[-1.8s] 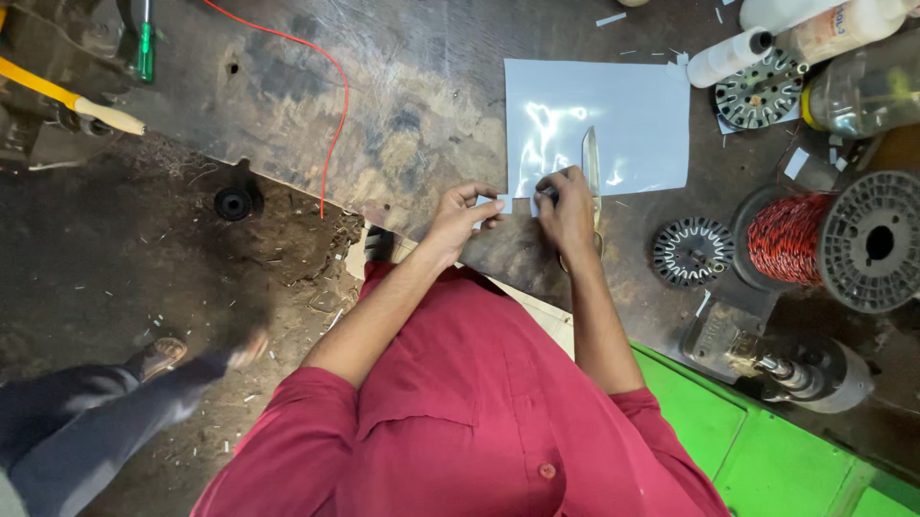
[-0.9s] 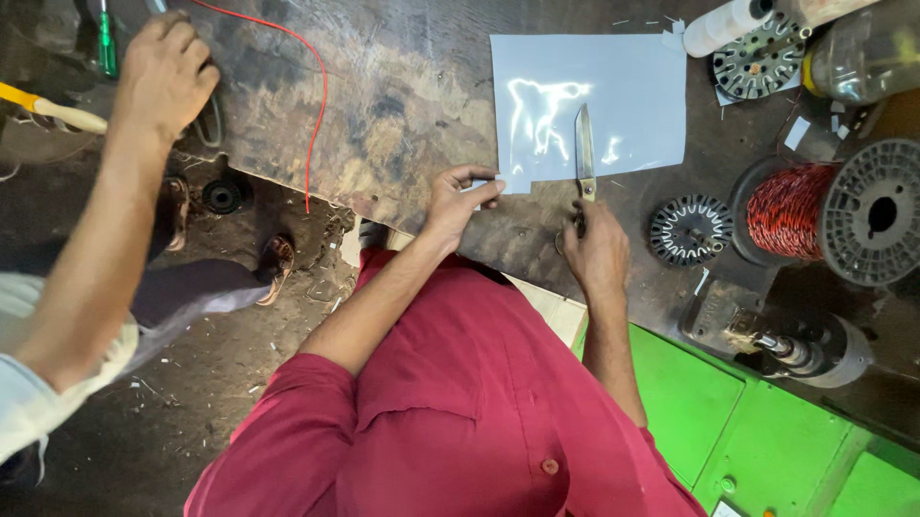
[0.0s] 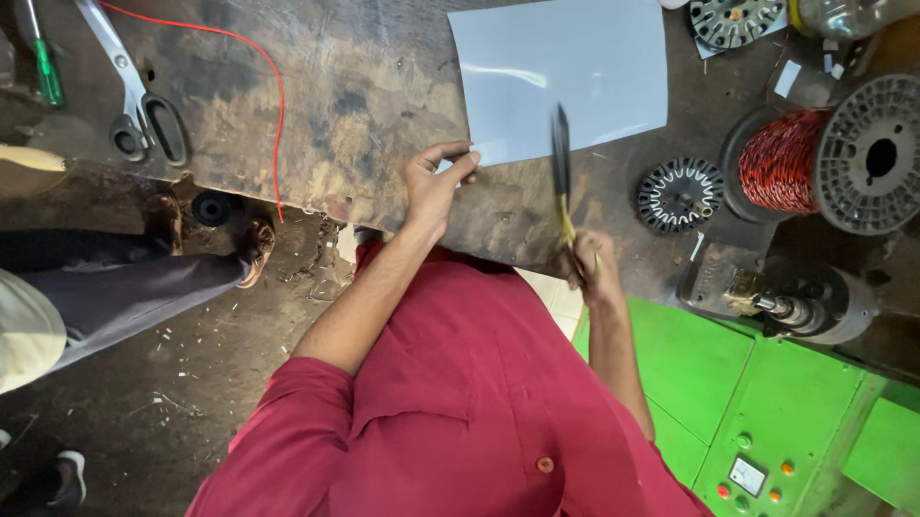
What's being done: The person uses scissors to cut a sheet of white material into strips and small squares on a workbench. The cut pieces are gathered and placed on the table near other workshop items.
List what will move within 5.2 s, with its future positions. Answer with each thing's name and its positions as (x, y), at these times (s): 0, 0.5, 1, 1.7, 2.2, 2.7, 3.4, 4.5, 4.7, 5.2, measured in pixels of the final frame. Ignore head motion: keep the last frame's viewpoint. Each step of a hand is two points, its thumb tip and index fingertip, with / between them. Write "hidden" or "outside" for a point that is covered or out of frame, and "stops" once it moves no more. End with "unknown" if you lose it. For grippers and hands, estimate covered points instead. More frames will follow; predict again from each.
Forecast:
gold-handled scissors: (565, 208) (515, 217) (515, 219) (508, 216) (532, 209) (554, 164) stops
bunch of small white squares: (460, 158) (473, 155) (474, 155) (473, 157) (466, 159) (449, 165) (482, 191) (489, 188) (487, 184) (484, 176)
left hand: (474, 157)/(473, 148) (483, 154)/(479, 145) (484, 153)/(480, 144) (479, 157)/(476, 147) (470, 160)/(466, 151) (452, 163)/(451, 152) (485, 188)/(488, 177) (490, 187)/(491, 178) (488, 184)/(490, 174) (485, 175)/(485, 164)
right hand: (578, 233)/(562, 250) (526, 252)/(524, 271) (510, 259)/(523, 271) (509, 259)/(518, 270) (521, 241)/(529, 240) (469, 204)/(476, 177) (525, 204)/(521, 186) (551, 189)/(558, 166) (558, 212)/(568, 190) (563, 218)/(574, 203)

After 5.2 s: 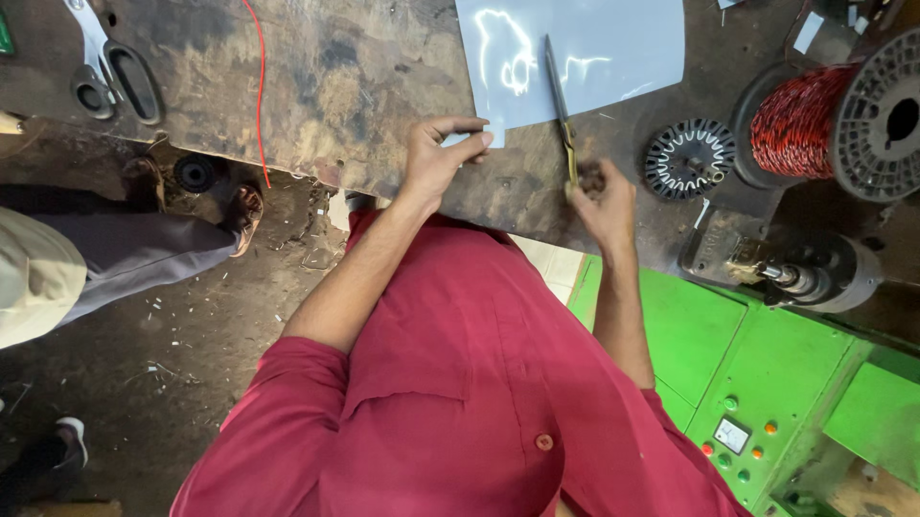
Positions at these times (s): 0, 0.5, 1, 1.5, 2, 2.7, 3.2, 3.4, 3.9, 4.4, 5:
gold-handled scissors: (565, 129) (514, 184) (505, 179) (505, 176) (545, 78) stops
large glossy white sheet: (571, 40) (571, 35) (569, 36) (571, 38) (552, 58) stops
bunch of small white squares: (484, 138) (476, 112) (473, 108) (472, 113) (515, 172) (515, 187) (500, 192) (500, 182) (500, 191) stops
left hand: (486, 137)/(486, 125) (482, 108)/(479, 98) (477, 107)/(476, 98) (475, 112)/(473, 104) (515, 173)/(517, 164) (517, 192)/(534, 156) (515, 186)/(525, 149) (502, 188)/(525, 137) (510, 194)/(527, 136) (502, 197)/(520, 133) (496, 198)/(520, 127)
right hand: (566, 184)/(578, 167) (532, 217)/(519, 235) (511, 216)/(511, 232) (505, 222)/(515, 229) (533, 173)/(538, 150) (541, 187)/(539, 178) (546, 170)/(543, 165) (591, 165)/(576, 167) (517, 188)/(515, 188) (551, 171)/(543, 170) (570, 159)/(562, 164)

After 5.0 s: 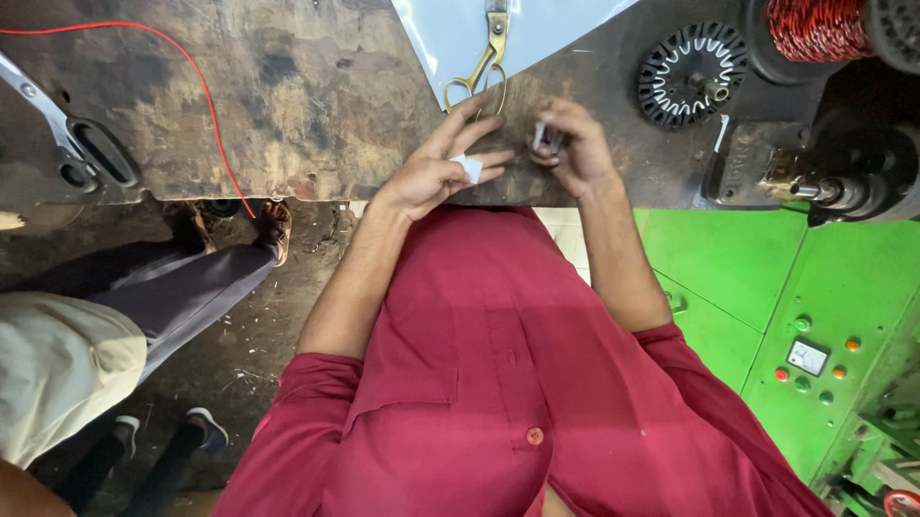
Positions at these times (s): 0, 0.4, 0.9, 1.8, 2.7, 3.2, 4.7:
bunch of small white squares: (467, 168) (477, 168) (486, 163) (516, 141) (552, 206) (577, 99) outside
left hand: (470, 179)/(482, 92) (474, 188)/(494, 92) (472, 189)/(495, 89) (506, 167)/(501, 87) (453, 142)/(456, 136) (483, 132)/(486, 127) (435, 119)/(435, 115)
right hand: (541, 116)/(535, 123) (501, 151)/(496, 144) (482, 172)/(482, 151) (523, 135)/(523, 128) (558, 214)/(561, 195) (588, 67)/(584, 62) outside

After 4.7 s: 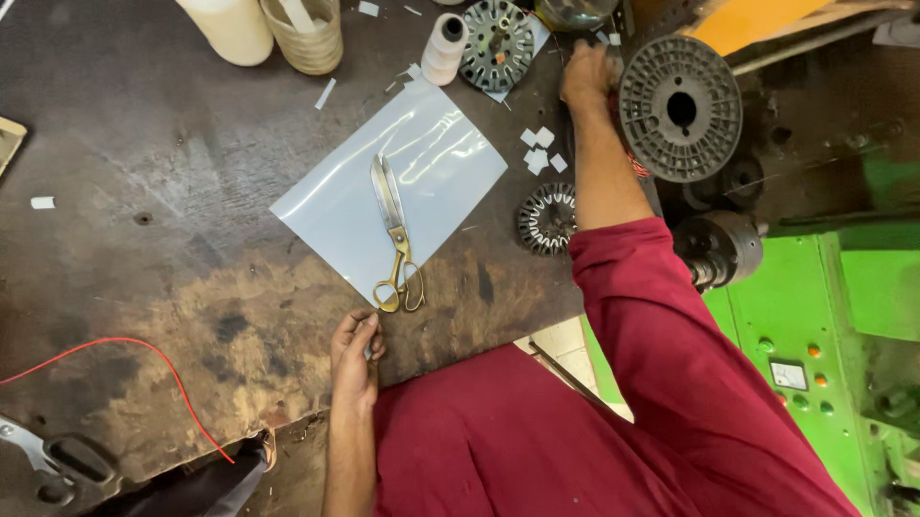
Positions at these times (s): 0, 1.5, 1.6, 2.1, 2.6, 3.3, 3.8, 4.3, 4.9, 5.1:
wide white offcut strip: (520, 65) hidden hidden (512, 75) (523, 97) (531, 93) (529, 77) stops
left hand: (373, 316)/(373, 312) (351, 330)/(344, 331) (349, 328)/(345, 329) (347, 331)/(346, 333) (347, 327)/(343, 328) (345, 327)/(341, 328) (348, 326)/(344, 329) (347, 329)/(344, 331) (348, 347)/(351, 317) (333, 359)/(332, 338)
right hand: (569, 67)/(577, 30) (515, 66)/(532, 60) (498, 67)/(505, 40) (509, 78)/(519, 52) (537, 53)/(534, 38) (526, 58)/(549, 29) (487, 109)/(512, 85) (406, 103)/(397, 93) (362, 197)/(359, 183) (286, 25)/outside

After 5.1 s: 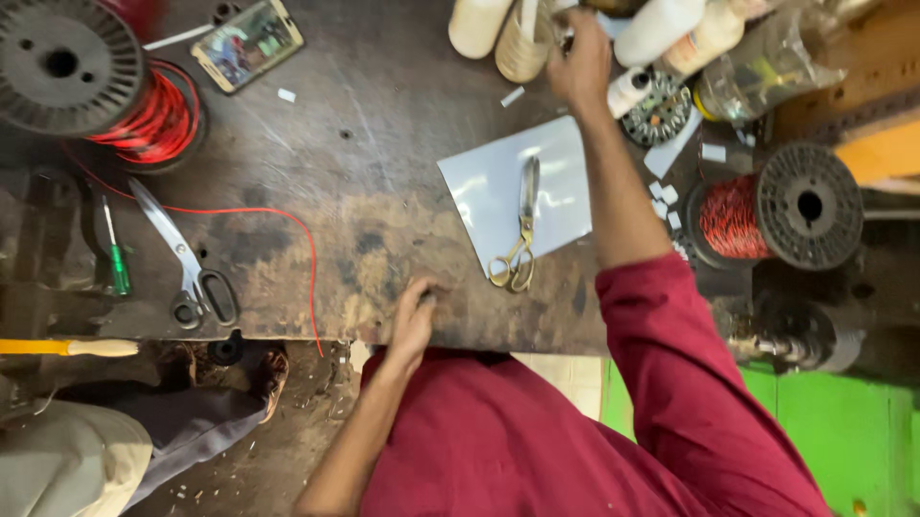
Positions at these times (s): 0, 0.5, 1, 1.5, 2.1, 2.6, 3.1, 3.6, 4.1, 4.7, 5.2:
gold-handled scissors: (526, 228) (526, 228) (526, 228) (526, 228) (526, 228) (526, 228) (526, 228) (524, 224) (531, 231) (520, 348) (520, 352)
large glossy white sheet: (525, 194) (525, 194) (525, 194) (525, 194) (525, 194) (525, 194) (525, 194) (525, 194) (536, 189) (486, 268) (487, 265)
small white square: hidden (407, 323) (465, 289) (485, 314) (529, 334) (491, 326) (433, 332) (406, 280) hidden hidden (453, 367)
long narrow white strip: (529, 17) (574, 0) (560, 286) (532, 325) (574, 321) (538, 330) (591, 10) (554, 35) (554, 35) hidden hidden
left hand: (434, 304)/(442, 285) (413, 324)/(409, 315) (466, 289)/(470, 280) (484, 316)/(483, 303) (528, 337)/(522, 325) (489, 331)/(481, 318) (431, 336)/(424, 326) (405, 283)/(399, 272) (487, 259)/(495, 239) (454, 361)/(459, 350) (452, 371)/(446, 362)
right hand: (550, 29)/outside outside (603, 291)/(609, 283) (575, 332)/(581, 325) (613, 312)/(615, 302) (581, 334)/(575, 312) outside (506, 242)/(518, 221) (526, 274)/(538, 248) (538, 374)/(550, 381) (539, 382)/(554, 387)

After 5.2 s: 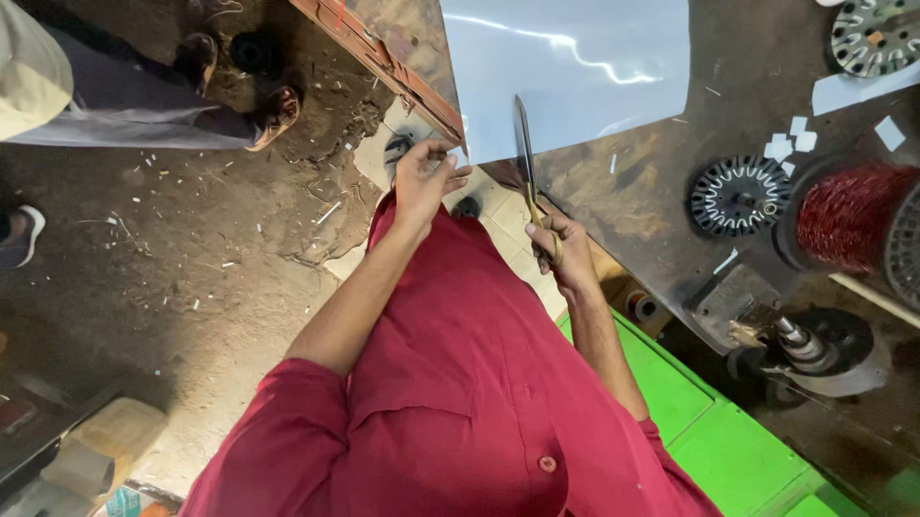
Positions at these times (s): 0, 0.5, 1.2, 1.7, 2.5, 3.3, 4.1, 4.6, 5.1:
gold-handled scissors: (530, 191) (528, 195) (546, 250) (522, 220) (518, 213) (518, 214) (518, 212) (512, 214) (504, 208)
large glossy white sheet: (569, 60) (569, 69) (581, 75) (585, 82) (585, 84) (598, 52) (598, 52) (598, 52) (585, 41)
small white square: (457, 157) (473, 153) (487, 146) (502, 140) (501, 138) (473, 141) hidden hidden hidden
left hand: (454, 158)/(454, 148) (471, 153)/(469, 147) (486, 144)/(486, 137) (499, 139)/(498, 131) (499, 138)/(497, 132) (466, 146)/(472, 127) (471, 141)/(486, 128) (479, 157)/(477, 101) (494, 112)/(484, 112)
right hand: (528, 226)/(538, 242) (523, 229)/(525, 243) (570, 283)/(548, 293) (540, 252)/(520, 264) (509, 254)/(517, 260) (509, 253)/(519, 263) (509, 253)/(519, 263) (503, 253)/(514, 266) (495, 245)/(507, 260)

